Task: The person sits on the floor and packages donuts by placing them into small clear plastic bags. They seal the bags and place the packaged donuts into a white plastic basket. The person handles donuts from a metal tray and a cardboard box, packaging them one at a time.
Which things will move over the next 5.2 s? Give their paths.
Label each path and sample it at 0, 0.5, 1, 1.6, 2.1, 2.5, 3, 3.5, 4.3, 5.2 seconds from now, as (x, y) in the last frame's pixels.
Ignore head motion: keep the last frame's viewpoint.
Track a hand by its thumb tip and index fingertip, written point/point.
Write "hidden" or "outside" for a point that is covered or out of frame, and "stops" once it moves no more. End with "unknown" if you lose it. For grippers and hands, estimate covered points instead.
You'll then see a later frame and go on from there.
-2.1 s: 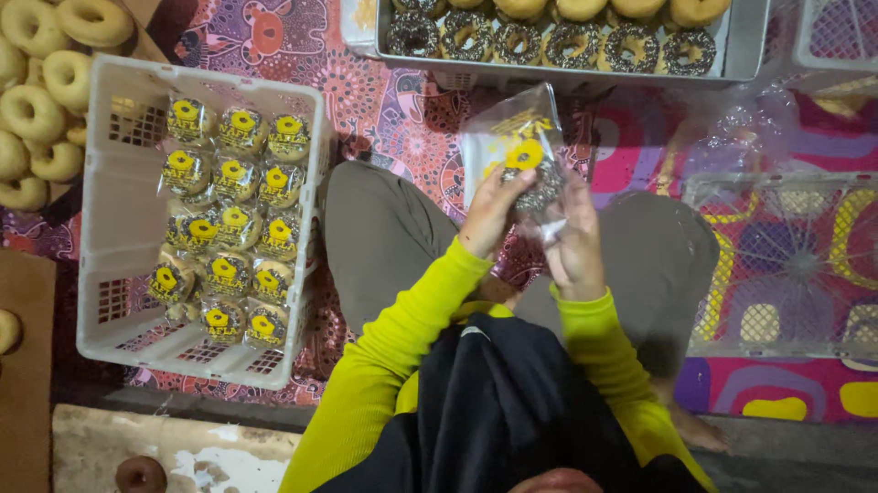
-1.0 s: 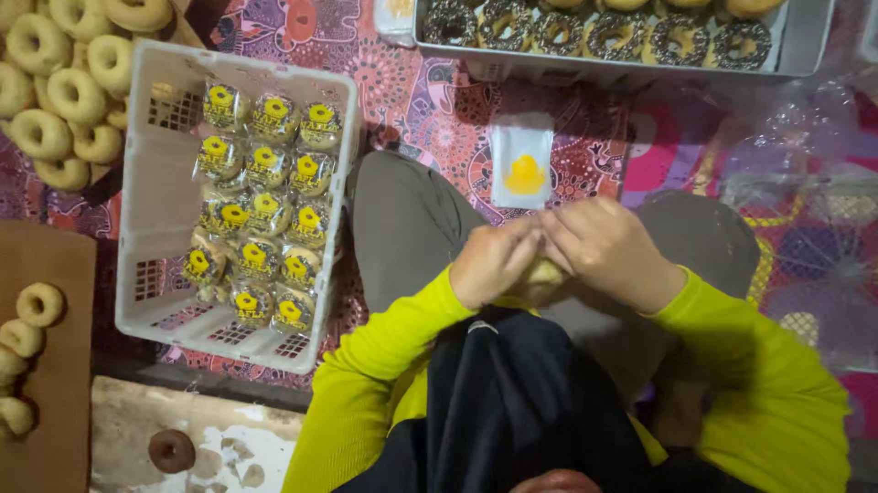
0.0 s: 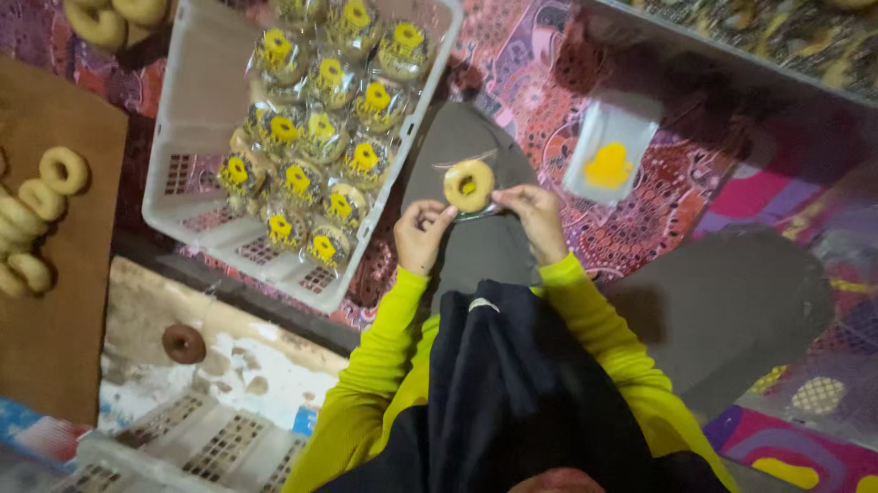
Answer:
chocolate sprinkle donut: (469, 185) (705, 129) (683, 140) (683, 140) (683, 140) (683, 140) (683, 140) (683, 140) (697, 141) (205, 249)
clear plastic bag with yellow logo: (469, 185) (705, 129) (683, 140) (683, 140) (683, 140) (683, 140) (683, 140) (683, 140) (697, 141) (205, 249)
chocolate sprinkle donut: (658, 14) (658, 14) (658, 14) outside (531, 147) (541, 220) (502, 233) (466, 245) (723, 130) (152, 311)
clear plastic bag with yellow logo: (610, 153) (610, 153) (604, 148) (513, 58) (517, 133) (530, 237) (490, 251) (455, 264) (729, 130) (141, 327)
left hand: (454, 208)/(446, 202) (579, 181)/(572, 121) (574, 157)/(548, 97) (474, 56)/(513, 46) (533, 116)/(533, 79) (530, 176)/(525, 143) (541, 293)/(559, 289) (451, 208)/(455, 207) (684, 120)/(679, 108) (226, 227)/(156, 251)
right hand: (501, 192)/(501, 189) (694, 127)/(712, 121) (572, 145)/(571, 134) outside (569, 154)/(578, 115) (565, 168)/(563, 156) (596, 245)/(604, 200) (525, 197)/(516, 192) (711, 136)/(710, 128) (473, 249)/(451, 248)

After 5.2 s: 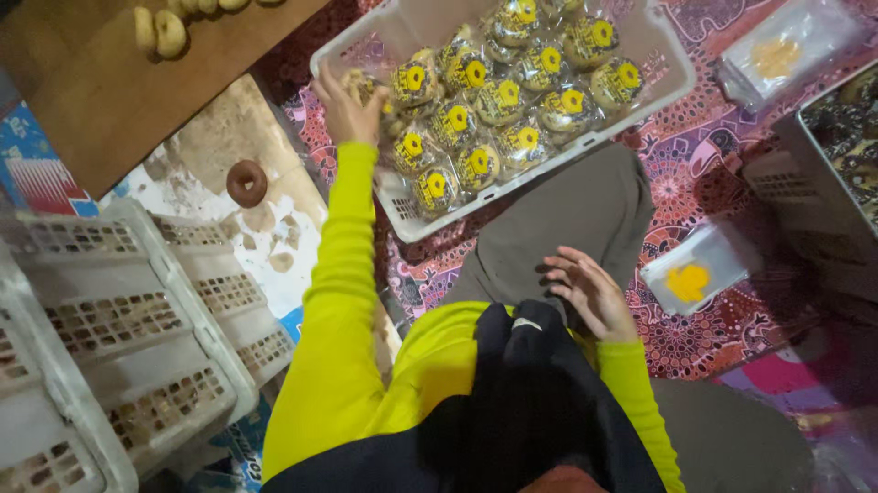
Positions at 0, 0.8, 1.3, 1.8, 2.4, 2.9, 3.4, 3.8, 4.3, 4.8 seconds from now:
chocolate sprinkle donut: (361, 90) (394, 93) (435, 47) stops
clear plastic bag with yellow logo: (361, 90) (394, 93) (435, 47) stops
white plastic basket of packaged donuts: (497, 99) (497, 99) (497, 99) (497, 99) (504, 74) (534, 48) (590, 8) outside outside outside
left hand: (393, 96)/(328, 69) (399, 131)/(381, 66) (484, 57)/(448, 10) (489, 52)/(471, 24) (386, 125)/(382, 128) (409, 105)/(409, 101) (458, 82)/(440, 65) (428, 19)/(452, 13) outside outside
right hand: (584, 260)/(560, 248) (614, 259)/(593, 248) (644, 259)/(626, 248) (649, 248)/(632, 240) (632, 242)/(621, 234) (622, 204)/(619, 199) (616, 109)/(677, 96) (641, 99)/(704, 89) (593, 122)/(643, 114) (690, 47)/(741, 28)

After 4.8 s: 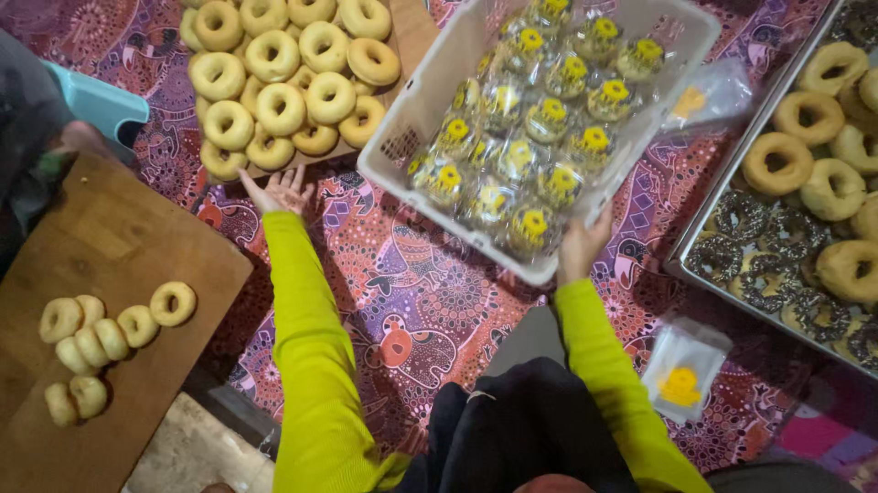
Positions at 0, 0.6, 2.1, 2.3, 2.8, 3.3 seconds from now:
white plastic basket of packaged donuts: (538, 116) (561, 115) (561, 115) (561, 115) (561, 115) hidden
empty white plastic basket: hidden hidden outside outside (410, 338) (447, 324)
left hand: (234, 169)/(278, 168) (518, 317)/(497, 287) outside outside (468, 380)/(485, 369) (540, 370)/(546, 353)
right hand: (575, 215)/(603, 189) (564, 275)/(574, 246) outside outside (691, 421)/(687, 410) outside

